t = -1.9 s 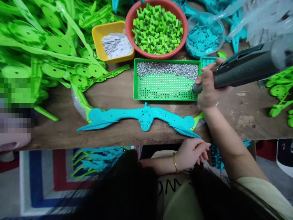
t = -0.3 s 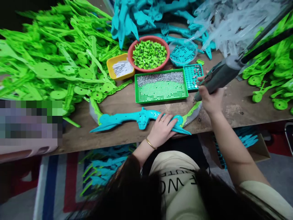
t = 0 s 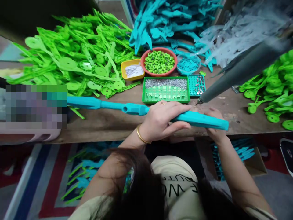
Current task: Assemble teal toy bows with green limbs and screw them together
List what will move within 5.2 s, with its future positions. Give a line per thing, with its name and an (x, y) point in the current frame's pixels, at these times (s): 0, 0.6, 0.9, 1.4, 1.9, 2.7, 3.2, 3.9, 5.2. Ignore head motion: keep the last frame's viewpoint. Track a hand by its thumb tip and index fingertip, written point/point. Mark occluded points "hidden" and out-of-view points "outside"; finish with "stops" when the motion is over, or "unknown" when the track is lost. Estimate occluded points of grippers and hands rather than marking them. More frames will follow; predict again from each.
teal toy bow with green limbs: (133, 109) (145, 110) (144, 112) (158, 116) (182, 119) (195, 125) (173, 116) (167, 122) (161, 126)
left hand: (191, 132)/(191, 109) (191, 131)/(189, 108) (189, 121)/(186, 107) (136, 123)/(110, 117) (117, 124)/(118, 114) (144, 138)/(136, 136) (127, 130)/(124, 119) (146, 125)/(147, 117) (116, 134)/(95, 124)
right hand: (202, 126)/(203, 116) (207, 124)/(205, 118) (202, 122)/(205, 114) (200, 118)/(196, 112) (174, 122)/(171, 118) (141, 142)/(140, 127) (191, 119)/(195, 103) (189, 127)/(186, 117) (179, 127)/(174, 118)

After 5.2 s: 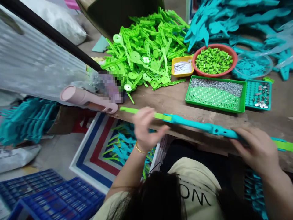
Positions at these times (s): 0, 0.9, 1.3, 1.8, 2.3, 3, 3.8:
teal toy bow with green limbs: (215, 130) (130, 125) (138, 124) (143, 124) (146, 121) (150, 120) (151, 124)
left hand: (168, 123)/(157, 110) (131, 131)/(125, 123) (140, 128)/(134, 118) (145, 129)/(139, 118) (148, 126)/(141, 116) (151, 124)/(144, 114) (153, 128)/(146, 117)
right hand: (228, 136)/(227, 124) (180, 73)/(184, 69) (159, 82)/(164, 82) (151, 108)/(156, 109) (172, 75)/(174, 74) (187, 59)/(186, 59) (158, 106)/(161, 106)

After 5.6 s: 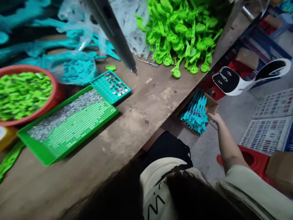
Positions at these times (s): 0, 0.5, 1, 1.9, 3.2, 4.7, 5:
teal bow half shell: hidden (200, 119) (188, 123) (112, 149) (30, 142) (39, 143) (36, 144)
thin wire harness with LEDs: hidden hidden hidden (118, 128) (53, 130) (62, 130) (61, 130)
right hand: (209, 110)/(210, 111) (206, 114)/(206, 116) unknown

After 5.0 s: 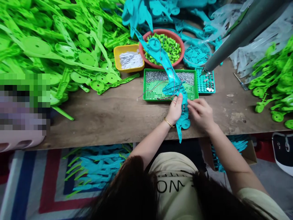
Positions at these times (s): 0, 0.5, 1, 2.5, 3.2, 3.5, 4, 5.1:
teal bow half shell: (174, 86) (175, 86) (175, 87) (163, 137) stops
thin wire harness with LEDs: (169, 84) (167, 86) (165, 88) (145, 117) (158, 112) (158, 109) (161, 110) (169, 109)
left hand: (181, 92)/(185, 100) (182, 90)/(185, 100) (181, 94)/(183, 101) (175, 139)/(177, 122) (144, 118)/(142, 116) (140, 114)/(140, 114) (134, 119)/(134, 116) (136, 121)/(136, 122)
right hand: (193, 104)/(189, 100) (209, 97)/(208, 96) (186, 109)/(183, 109) (182, 136)/(177, 133) (189, 121)/(188, 113) (190, 121)/(191, 116) (193, 121)/(191, 117) (204, 116)/(204, 111)

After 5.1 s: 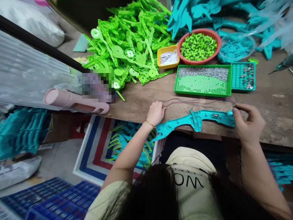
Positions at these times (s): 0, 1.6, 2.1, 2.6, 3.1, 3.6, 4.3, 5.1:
teal bow half shell: (195, 119) (192, 112) (194, 114) (195, 113) stops
left hand: (164, 108)/(164, 109) (183, 116)/(187, 114) (187, 119)/(189, 117) (193, 120)/(190, 117) (193, 121)/(190, 116) (193, 121)/(190, 116) (193, 121)/(190, 115) (201, 114)/(201, 107)

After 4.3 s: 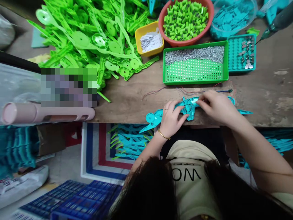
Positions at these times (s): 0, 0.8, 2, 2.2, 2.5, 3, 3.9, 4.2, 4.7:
left hand: (188, 114)/(185, 108) (195, 108)/(195, 100) (190, 110)/(192, 110) (191, 112)/(194, 110) (184, 112)/(185, 107) (185, 112)/(184, 109) (188, 115)/(183, 110) (184, 121)/(182, 118) (196, 111)/(192, 111)
right hand: (198, 102)/(199, 103) (196, 106)/(197, 107) (192, 109)/(192, 110) (193, 108)/(192, 109) (202, 104)/(201, 105) (202, 101)/(202, 101) (195, 105)/(197, 106) (195, 104)/(196, 105) (202, 105)/(204, 107)

